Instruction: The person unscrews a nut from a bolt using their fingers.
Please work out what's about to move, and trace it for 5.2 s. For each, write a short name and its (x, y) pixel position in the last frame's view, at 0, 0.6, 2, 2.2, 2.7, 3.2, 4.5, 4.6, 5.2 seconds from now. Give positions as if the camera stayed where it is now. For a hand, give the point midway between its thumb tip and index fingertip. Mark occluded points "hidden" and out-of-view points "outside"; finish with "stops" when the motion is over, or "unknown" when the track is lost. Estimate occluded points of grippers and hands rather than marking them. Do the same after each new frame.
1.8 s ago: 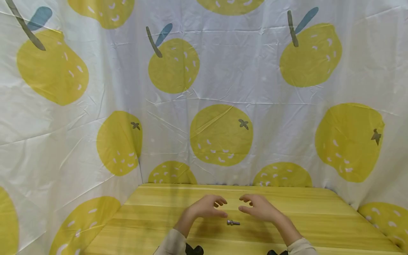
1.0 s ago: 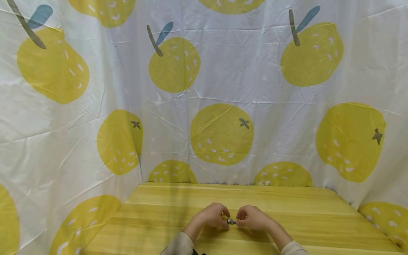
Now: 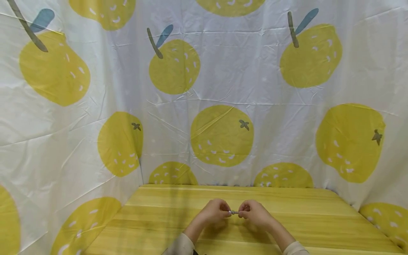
silver metal bolt: (234, 212) (233, 200) (231, 194) stops
small silver nut: (233, 212) (232, 200) (233, 194) stops
left hand: (237, 215) (237, 200) (238, 195) stops
right hand: (245, 214) (244, 200) (239, 194) stops

